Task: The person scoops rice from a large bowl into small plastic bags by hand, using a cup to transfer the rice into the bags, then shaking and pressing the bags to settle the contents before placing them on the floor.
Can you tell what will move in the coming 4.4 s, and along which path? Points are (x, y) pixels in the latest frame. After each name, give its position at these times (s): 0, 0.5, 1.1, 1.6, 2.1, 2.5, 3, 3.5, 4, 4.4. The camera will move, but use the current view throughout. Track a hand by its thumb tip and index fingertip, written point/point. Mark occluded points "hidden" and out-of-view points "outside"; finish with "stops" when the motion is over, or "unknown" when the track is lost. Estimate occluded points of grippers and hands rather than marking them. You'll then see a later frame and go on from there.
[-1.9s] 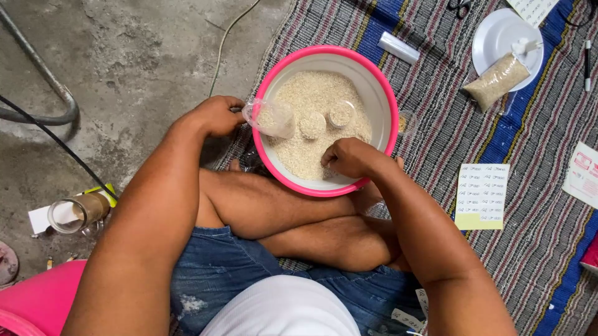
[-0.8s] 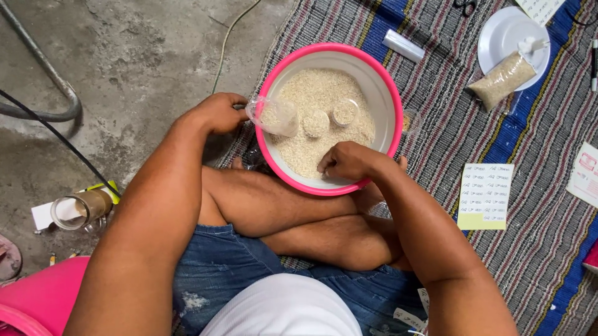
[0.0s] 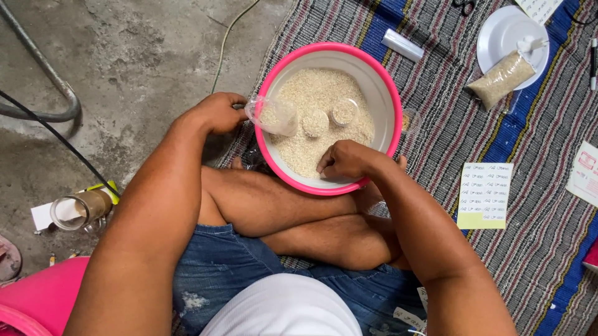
small clear plastic cup: (344, 112) (344, 112) (344, 112) (344, 112) (344, 112) (344, 112) (344, 112) (344, 112) (350, 120) (327, 146)
left hand: (253, 115)/(247, 108) (253, 115)/(246, 109) (254, 113)/(247, 107) (254, 112)/(246, 106) (252, 112)/(246, 106) (251, 112)/(245, 106) (252, 109)/(246, 105) (256, 111)/(250, 103) (255, 110)/(250, 93) (252, 98)/(256, 87)
right hand: (327, 175)/(320, 174) (329, 169)/(325, 170) (422, 111)/(418, 112) (427, 109)/(426, 107) (355, 151)/(345, 139) (316, 175)/(319, 161) (353, 123)/(347, 105) (356, 133)/(360, 97) (341, 135)/(362, 106) (317, 160)/(337, 132)

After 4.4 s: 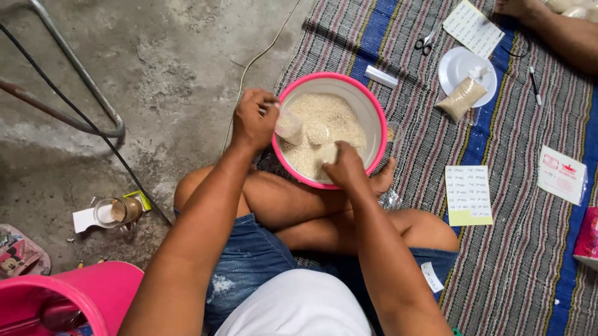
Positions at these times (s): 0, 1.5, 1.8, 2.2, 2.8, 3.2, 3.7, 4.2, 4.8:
clear plastic bag of rice: (288, 125) (314, 143) (317, 146) (319, 145) (316, 143) (319, 146) (311, 147) (321, 148) (330, 164)
small clear plastic cup: (330, 154) (342, 138) (341, 134) (335, 137) (347, 126) hidden hidden hidden (358, 145)
left hand: (275, 108)/(278, 102) (300, 154)/(307, 129) (308, 152)/(316, 129) (310, 153)/(318, 130) (307, 151)/(316, 128) (305, 146)/(318, 128) (305, 136)/(311, 130) (324, 154)/(320, 137) (316, 157)/(321, 151)
right hand: (323, 166)/(337, 145) (335, 155)/(344, 124) (334, 157)/(340, 121) (333, 155)/(337, 121) (341, 143)/(337, 112) (325, 131)/(332, 126) (321, 136)/(327, 131) (333, 138)/(339, 131) (351, 171)/(348, 161)

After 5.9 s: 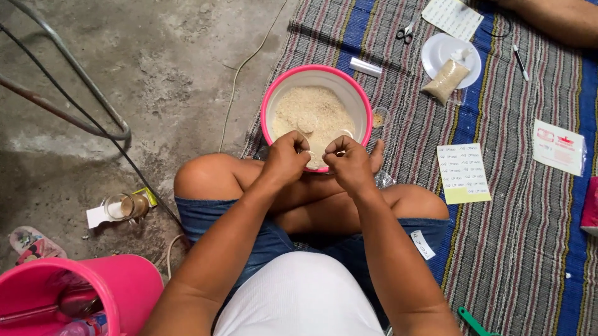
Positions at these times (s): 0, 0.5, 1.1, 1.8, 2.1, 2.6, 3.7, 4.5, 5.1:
clear plastic bag of rice: (316, 155) (316, 157) (323, 159) (317, 159) (322, 158) (326, 147) (326, 128) (332, 135) (339, 137)
left hand: (306, 157)/(307, 152) (314, 165)/(314, 154) (315, 166)/(311, 163) (306, 173)/(317, 137) (311, 164)/(312, 154) (321, 136)/(317, 136) (327, 118)/(329, 114) (333, 156)/(334, 138) (325, 168)/(325, 154)
right hand: (327, 157)/(327, 152) (328, 160)/(330, 155) (333, 169)/(333, 155) (331, 166)/(333, 165) (333, 168)/(334, 167) (348, 142)/(345, 136) (323, 146)/(338, 100) (330, 111)/(332, 111) (340, 102)/(341, 107)

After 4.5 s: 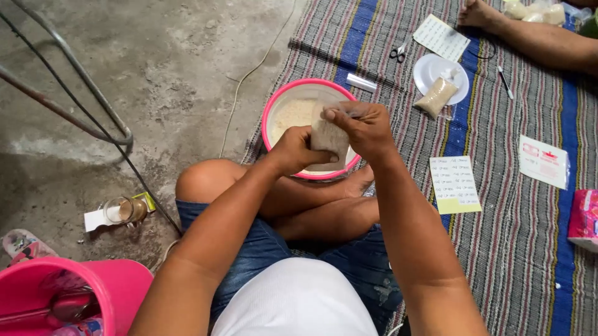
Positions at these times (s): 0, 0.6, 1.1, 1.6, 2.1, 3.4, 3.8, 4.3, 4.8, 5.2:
clear plastic bag of rice: (329, 140) (335, 142) (331, 139) (334, 145) (331, 142) (334, 229) (334, 233) (351, 244) (378, 246) (389, 253)
left hand: (330, 161)/(330, 144) (322, 173)/(322, 160) (326, 176)/(319, 118) (336, 182)/(332, 152) (344, 181)/(333, 153) (343, 268)/(336, 233) (342, 271)/(335, 239) (352, 283)/(352, 253) (379, 282)/(383, 248) (384, 286)/(393, 251)
right hand: (327, 116)/(329, 116) (337, 107)/(337, 112) (335, 110)/(337, 113) (420, 91)/(421, 76) (314, 188)/(327, 165) (312, 268)/(315, 242) (313, 273)/(317, 252) (331, 278)/(335, 264) (355, 274)/(359, 265) (359, 274)/(369, 257)

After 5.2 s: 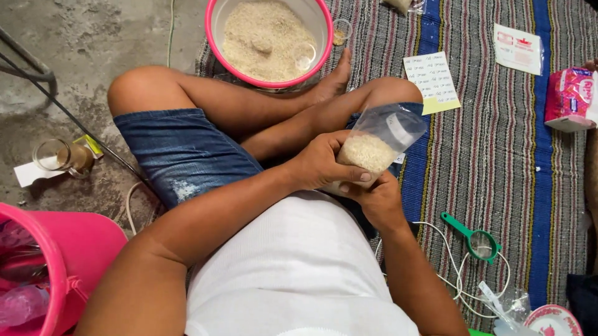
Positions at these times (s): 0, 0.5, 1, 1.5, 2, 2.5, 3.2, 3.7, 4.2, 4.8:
clear plastic bag of rice: (368, 152) (367, 166) (371, 166) (363, 173) (356, 180) (351, 184) (351, 191) (355, 193) (362, 192) (355, 192)
left hand: (366, 181)/(372, 145) (343, 211)/(367, 143) (345, 208)/(356, 183) (344, 209)/(351, 185) (353, 205)/(362, 182) (350, 155)/(360, 141) (357, 181)/(366, 166) (364, 183)/(376, 172) (373, 188)/(389, 170) (370, 179)/(383, 171)
right hand: (342, 186)/(350, 168) (332, 186)/(350, 174) (338, 183)/(358, 171) (343, 188)/(370, 159) (377, 173)/(376, 166) (377, 174)/(378, 171) (375, 183)/(376, 177) (372, 197)/(380, 172) (388, 187)/(383, 185) (380, 187)/(382, 178)

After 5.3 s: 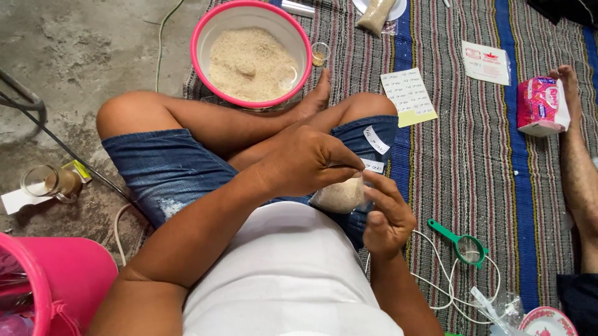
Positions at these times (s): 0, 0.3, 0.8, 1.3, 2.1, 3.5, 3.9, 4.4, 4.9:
left hand: (351, 174)/(363, 169) (354, 176)/(367, 172) (353, 180)/(366, 174) (341, 182)/(345, 158) (338, 180)/(352, 170) (347, 182)/(351, 163) (345, 178)/(350, 160) (342, 174)/(348, 173) (340, 169)/(346, 175)
right hand: (373, 215)/(363, 190) (359, 198)/(361, 190) (347, 188)/(350, 179) (351, 179)/(357, 175) (353, 175)/(356, 170) (356, 176)/(353, 167) (348, 182)/(351, 169) (353, 182)/(354, 181) (343, 183)/(351, 166)

